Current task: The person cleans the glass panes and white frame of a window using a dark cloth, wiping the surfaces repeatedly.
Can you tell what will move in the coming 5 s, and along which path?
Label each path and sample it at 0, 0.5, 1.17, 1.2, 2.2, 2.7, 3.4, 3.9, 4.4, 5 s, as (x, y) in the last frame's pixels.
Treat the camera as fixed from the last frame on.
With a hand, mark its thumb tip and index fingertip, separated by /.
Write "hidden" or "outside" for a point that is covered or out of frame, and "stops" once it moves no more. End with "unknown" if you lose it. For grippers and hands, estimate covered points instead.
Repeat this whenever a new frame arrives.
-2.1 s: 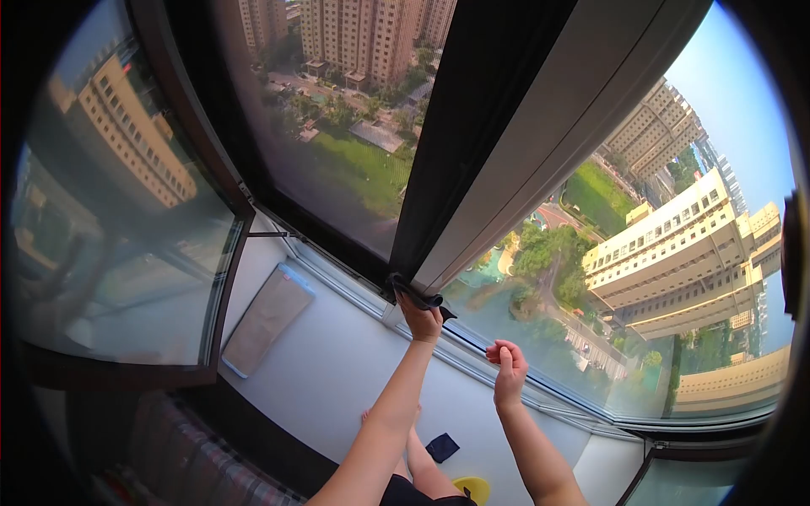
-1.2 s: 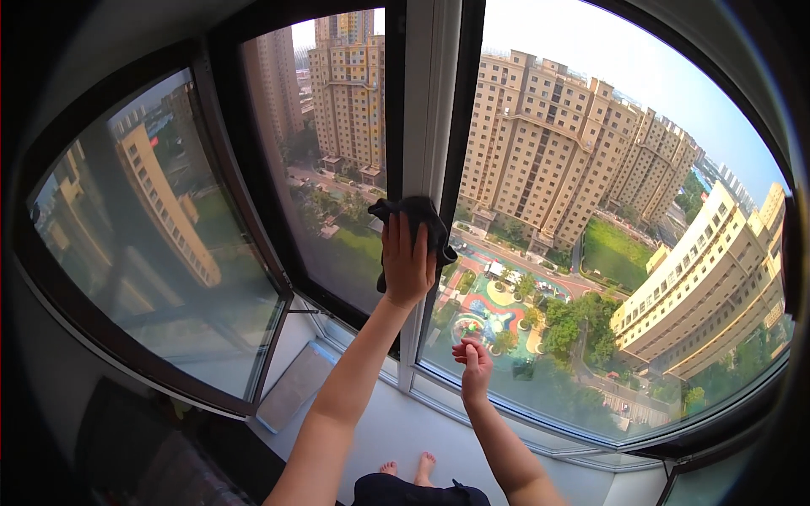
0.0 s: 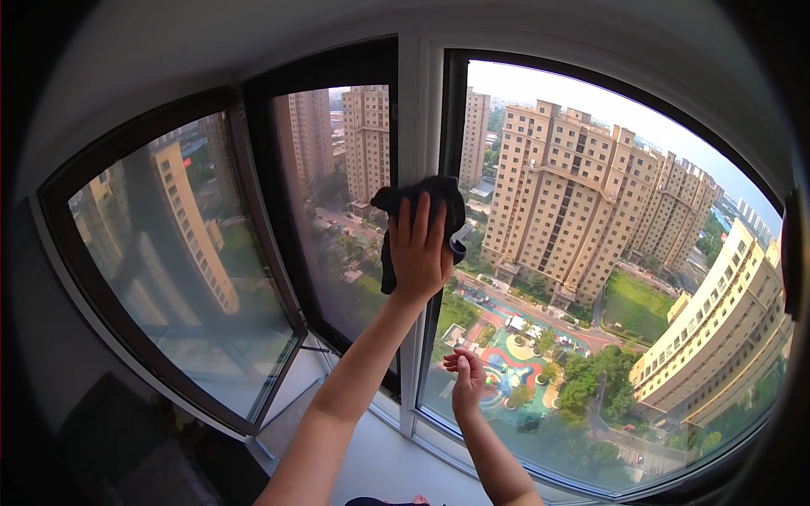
dark cleaning cloth: (420, 220) (355, 370) (224, 369) (218, 359) (171, 211) (106, 215) (89, 214) (197, 145) (209, 133) (218, 209)
hinged glass window sash: (184, 266) (184, 266) (149, 277) (149, 274) (144, 245) (148, 242) (147, 236) (155, 245) stops
left hand: (442, 241)/(441, 204) (337, 358)/(353, 344) (174, 372)/(148, 363) (159, 363)/(129, 357) (129, 334)/(108, 328) (124, 329)/(106, 322) (123, 328)/(105, 321) (121, 348)/(115, 339) (116, 354)/(111, 348) (113, 359)/(118, 354)
right hand: (462, 358)/(455, 351) (407, 361)/(397, 358) (243, 345)/(220, 344) (234, 338)/(212, 336) (163, 213)/(173, 186) (100, 231)/(88, 204) (82, 236)/(68, 209) (184, 141)/(202, 120) (201, 132)/(214, 109) (206, 206)/(222, 186)

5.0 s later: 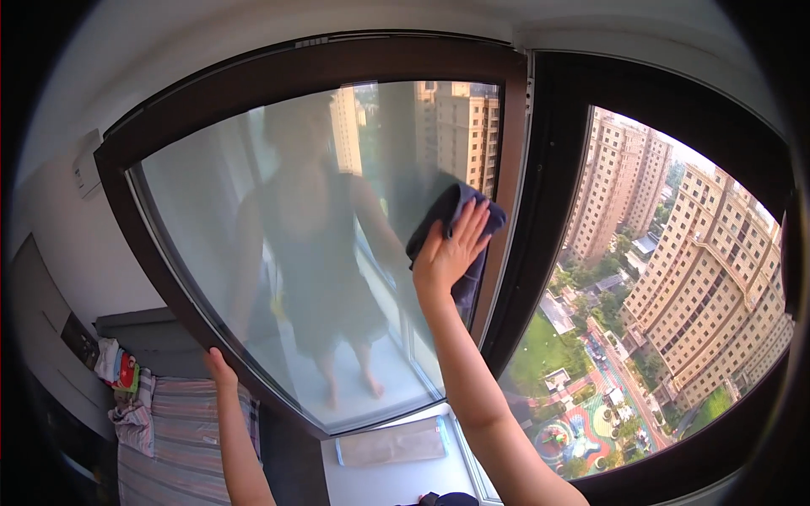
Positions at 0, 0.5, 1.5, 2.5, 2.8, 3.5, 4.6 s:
dark cleaning cloth: (456, 238) (434, 293) (228, 228) (409, 301) (311, 350) (430, 297) (491, 258)
hinged glass window sash: (329, 240) (340, 243) (379, 239) (382, 235) (372, 239) (336, 231) (308, 228)
left hand: (206, 347)/(217, 336) (209, 349)/(217, 333) (235, 343)/(214, 310) (218, 331)/(216, 309) (220, 330)/(219, 309) (313, 369)/(291, 348) (371, 390)/(373, 376)
right hand: (436, 223)/(473, 201) (411, 305)/(429, 275) (206, 246)/(203, 190) (395, 288)/(433, 271) (290, 356)/(309, 331) (417, 290)/(454, 275) (481, 255)/(518, 236)

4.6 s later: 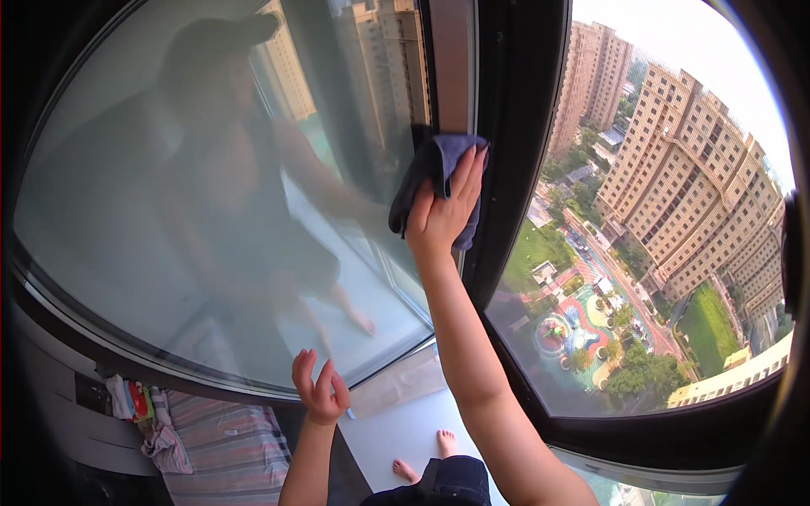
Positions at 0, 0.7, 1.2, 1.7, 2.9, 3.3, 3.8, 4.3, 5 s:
dark cleaning cloth: (439, 185) (380, 278) (444, 314) (453, 296) (340, 351) (376, 362) (257, 366) (262, 369) (233, 360)
hinged glass window sash: (240, 190) (251, 212) (278, 224) (273, 235) (273, 235) (298, 212) (331, 203) (332, 204) (368, 171)
left hand: (332, 374)/(328, 360) (258, 396)/(245, 385) (212, 389)/(193, 377) (352, 384)/(363, 374) (227, 407)/(193, 403) (216, 388)/(218, 352) (224, 390)/(206, 358) (222, 390)/(214, 352) (219, 362)/(216, 341)
right hand: (424, 182)/(472, 149) (354, 282)/(402, 255) (438, 310)/(436, 304) (444, 296)/(460, 285) (324, 355)/(349, 343) (372, 354)/(378, 348) (241, 385)/(241, 361) (246, 387)/(248, 365) (225, 378)/(208, 361)

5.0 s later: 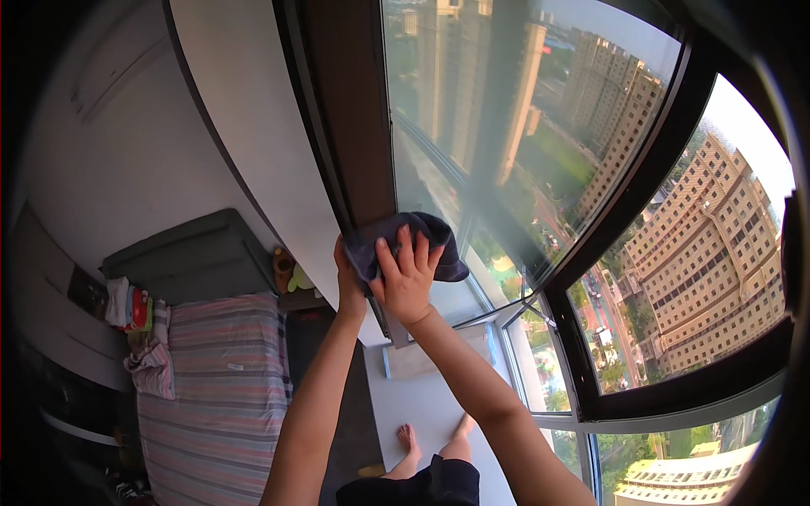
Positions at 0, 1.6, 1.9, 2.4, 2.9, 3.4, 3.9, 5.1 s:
dark cleaning cloth: (405, 247) (478, 303) (527, 278) (511, 302) (484, 318) (421, 335) (459, 325) (439, 324)
hinged glass window sash: (500, 139) (396, 203) (396, 203) (396, 203) (396, 203) (396, 203) (396, 203) (442, 174)
left hand: (354, 254)/(347, 234) (425, 340)/(430, 321) (461, 346)/(475, 339) (467, 359)/(478, 356) (426, 364)/(437, 362) (396, 369)/(406, 367) (372, 338)/(377, 325) (355, 307)/(357, 291)
right hand: (372, 269)/(371, 239) (512, 281)/(508, 282) (531, 267)/(545, 267) (530, 295)/(530, 289) (478, 317)/(476, 312) (433, 325)/(420, 320) (469, 314)/(460, 310) (445, 322)/(435, 316)

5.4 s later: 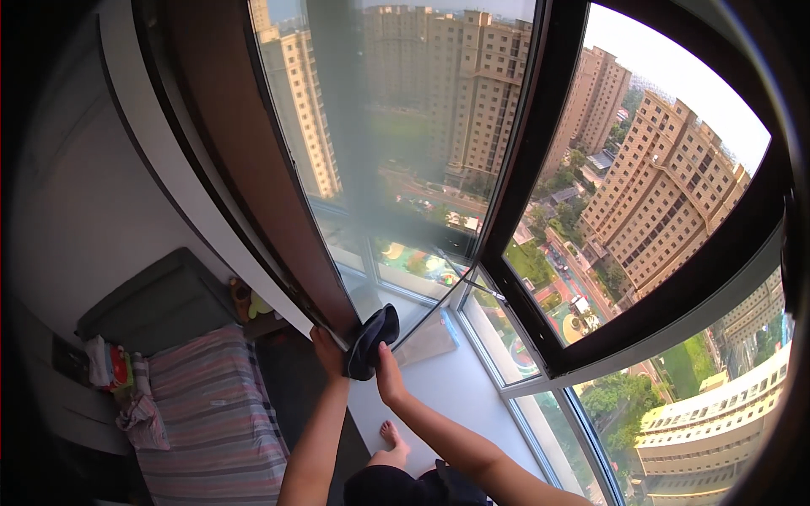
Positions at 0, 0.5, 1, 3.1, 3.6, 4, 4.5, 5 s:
dark cleaning cloth: (371, 340) (497, 385) (567, 431) (614, 275) (715, 166) (713, 103) (558, 12) (579, 20)
hinged glass window sash: (386, 139) (475, 180) (579, 198) (634, 163) stops
left hand: (320, 325)/(322, 320) (450, 387)/(440, 382) (544, 403)/(537, 398) (622, 294)/(639, 276) (726, 200)/(753, 176) (726, 130)/(746, 124) (579, 22)/(575, 1) (597, 39)/(601, 12)
right hand: (381, 343)/(369, 335) (534, 373)/(503, 360) (569, 415)/(565, 407) (652, 349)/(668, 347) (682, 265)/(694, 253) (697, 169)/(708, 155) (681, 179)/(688, 167) (636, 158)/(641, 145)

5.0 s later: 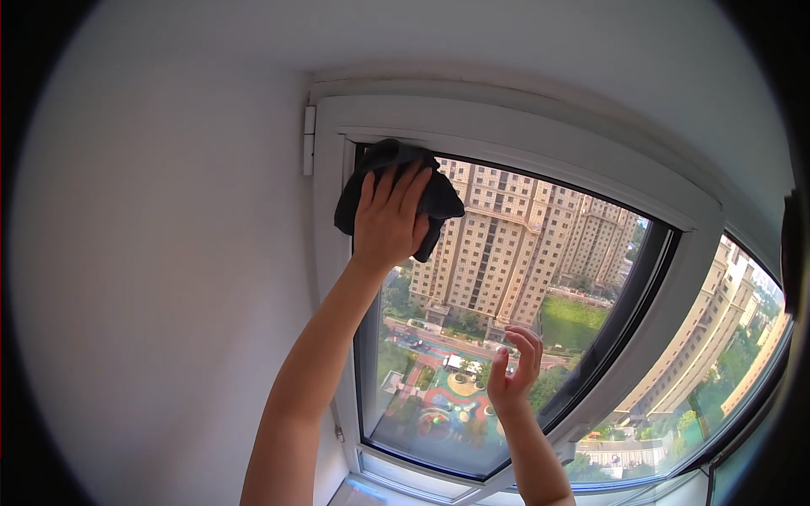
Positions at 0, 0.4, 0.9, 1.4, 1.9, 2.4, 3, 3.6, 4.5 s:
dark cleaning cloth: (396, 192) (379, 187) (367, 287) (474, 234) (624, 255) (521, 412) (563, 340) (514, 261) (452, 486)
left hand: (424, 211)/(427, 169) (392, 198)/(376, 160) (386, 302)/(366, 270) (500, 253)/(493, 214) (638, 279)/(652, 243) (529, 427)/(537, 418) (572, 362)/(596, 346) (536, 292)/(548, 255) (437, 461)/(444, 458)
right hand: (506, 350)/(510, 336) (501, 354)/(505, 339) (468, 374)/(471, 362) (550, 390)/(558, 378) (573, 400)/(598, 381) (560, 428)/(588, 411) (551, 443)/(574, 424) (548, 432)/(573, 412) (478, 479)/(477, 475)

